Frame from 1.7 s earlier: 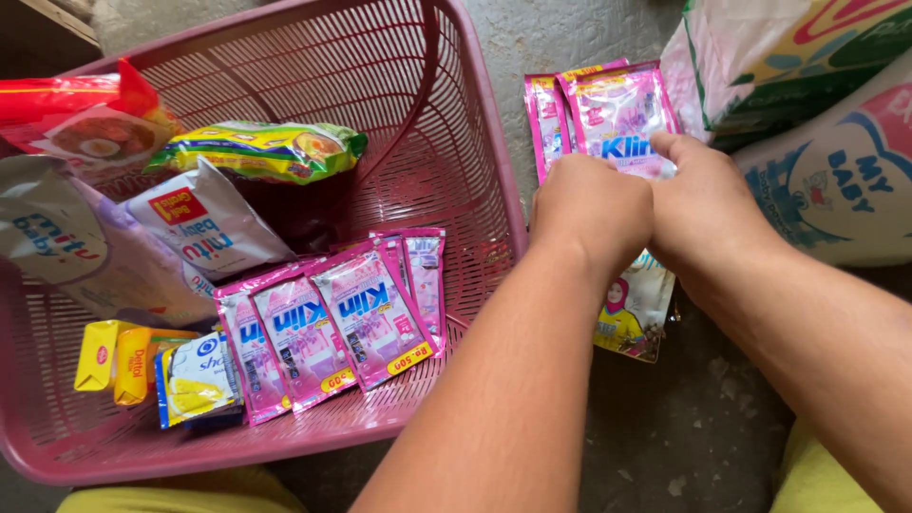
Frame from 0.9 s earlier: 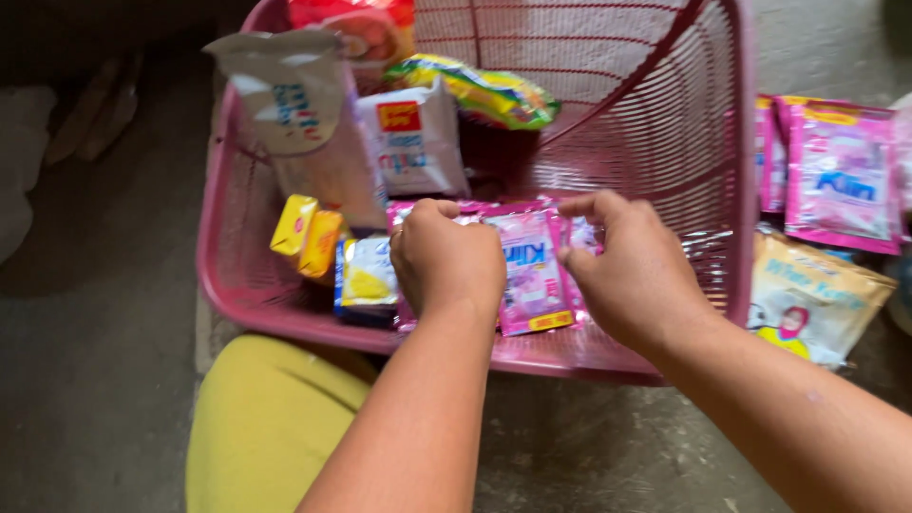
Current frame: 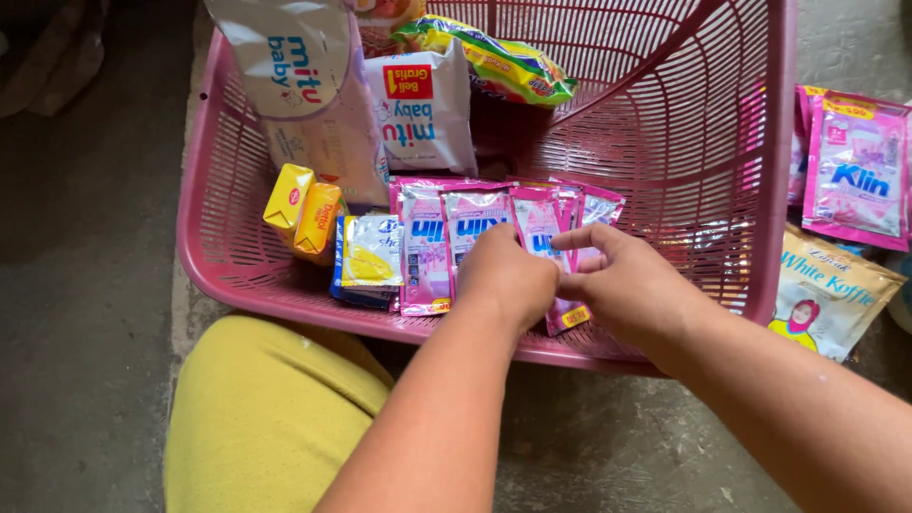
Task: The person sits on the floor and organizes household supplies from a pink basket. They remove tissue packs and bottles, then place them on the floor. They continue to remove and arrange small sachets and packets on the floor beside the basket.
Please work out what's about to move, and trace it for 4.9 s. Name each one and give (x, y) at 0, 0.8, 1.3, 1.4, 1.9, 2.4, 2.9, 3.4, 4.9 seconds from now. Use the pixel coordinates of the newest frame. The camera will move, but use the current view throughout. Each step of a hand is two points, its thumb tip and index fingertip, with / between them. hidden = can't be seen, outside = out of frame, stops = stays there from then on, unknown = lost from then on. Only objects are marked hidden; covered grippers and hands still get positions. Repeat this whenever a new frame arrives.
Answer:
pink Klin detergent sachet: (542, 245) (595, 187) (869, 69) outside (905, 134) (882, 148) (881, 163) stops
pink Klin detergent sachet: (477, 228) (477, 228) (477, 228) (477, 228) (477, 228) (477, 228) (477, 228) (477, 228) (558, 224)
left hand: (548, 274)/(527, 256) (555, 172)/(500, 150) (852, 117)/(817, 92) outside/(898, 92) (893, 167)/(891, 146) (901, 201)/(847, 188) (887, 137)/(885, 94) (512, 261)/(491, 230) (557, 237)/(545, 217)
right hand: (553, 284)/(556, 250) (635, 215)/(633, 215) outside/(911, 126) outside outside outside/(906, 201) outside (632, 294)/(649, 252) (580, 267)/(597, 234)

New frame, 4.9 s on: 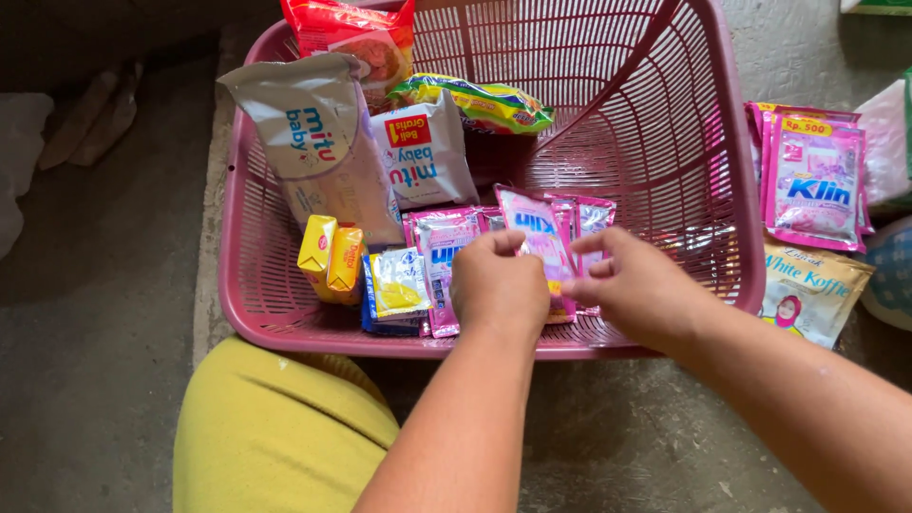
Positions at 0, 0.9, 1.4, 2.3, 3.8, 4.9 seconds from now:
pink Klin detergent sachet: (539, 245) (837, 140) (844, 163) (826, 145) stops
pink Klin detergent sachet: (527, 255) (527, 255) (527, 255) (527, 255) (526, 242) (710, 146)
left hand: (533, 261)/(522, 242) (837, 158)/(825, 107) (872, 175)/(857, 162) (884, 151)/(848, 106) (525, 263)/(507, 248) (687, 164)/(671, 113)
right hand: (557, 287)/(573, 254) outside outside (893, 153)/outside (547, 267)/(566, 245) (765, 158)/(745, 145)

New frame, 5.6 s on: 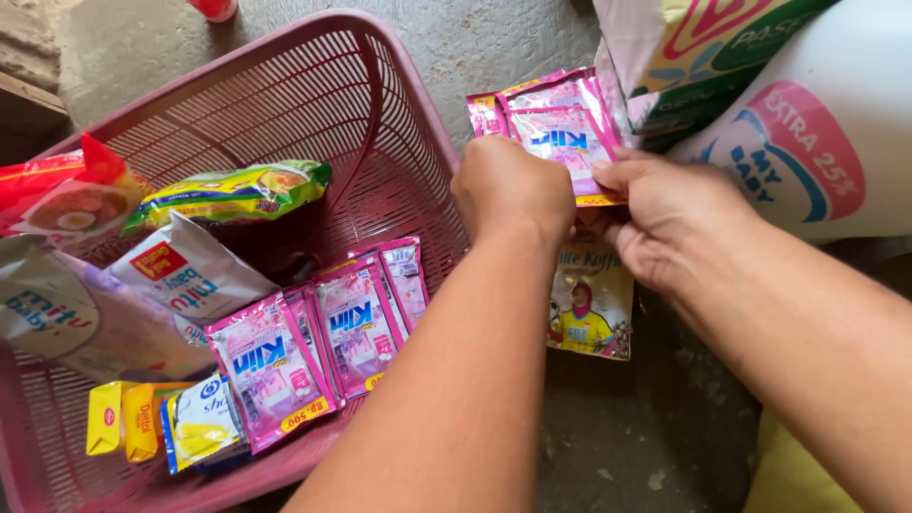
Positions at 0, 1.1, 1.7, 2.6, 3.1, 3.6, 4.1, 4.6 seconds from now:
pink Klin detergent sachet: (563, 157) (537, 154) (537, 154) (537, 154) (537, 154) (537, 154) hidden hidden
pink Klin detergent sachet: (271, 370) (271, 370) (271, 370) (254, 363) (273, 387) (300, 332) (481, 152) (550, 146)
left hand: (541, 173)/(534, 171) (416, 225)/(396, 192) (192, 427)/(172, 414) (221, 429)/(193, 432) (216, 446)/(211, 444) (236, 384)/(218, 366) (436, 194)/(430, 183) (544, 190)/(532, 192)
right hand: (605, 165)/(603, 153) (447, 205)/(486, 139) (266, 402)/(287, 333) (241, 455)/(257, 408) (262, 452)/(260, 410) (298, 387)/(294, 340) (506, 199)/(502, 161) (584, 184)/(570, 152)

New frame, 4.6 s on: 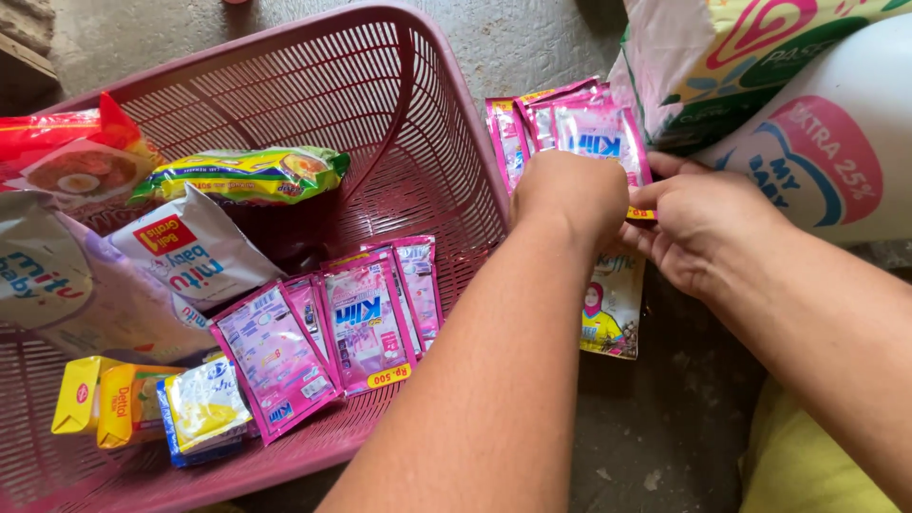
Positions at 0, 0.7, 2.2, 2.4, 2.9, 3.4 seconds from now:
pink Klin detergent sachet: (600, 151) (573, 180) stops
pink Klin detergent sachet: (275, 359) (275, 359) (297, 332) (298, 324) (343, 295) (407, 246)
left hand: (603, 189)/(585, 191) (450, 158)/(443, 120) (237, 379)/(228, 362) (244, 361)/(241, 347) (274, 323)/(221, 318) (343, 288)/(335, 264)
right hand: (632, 189)/(619, 158) (532, 168)/(583, 109) (276, 398)/(297, 352) (248, 401)/(292, 359) (327, 332)/(300, 324) (418, 290)/(406, 247)

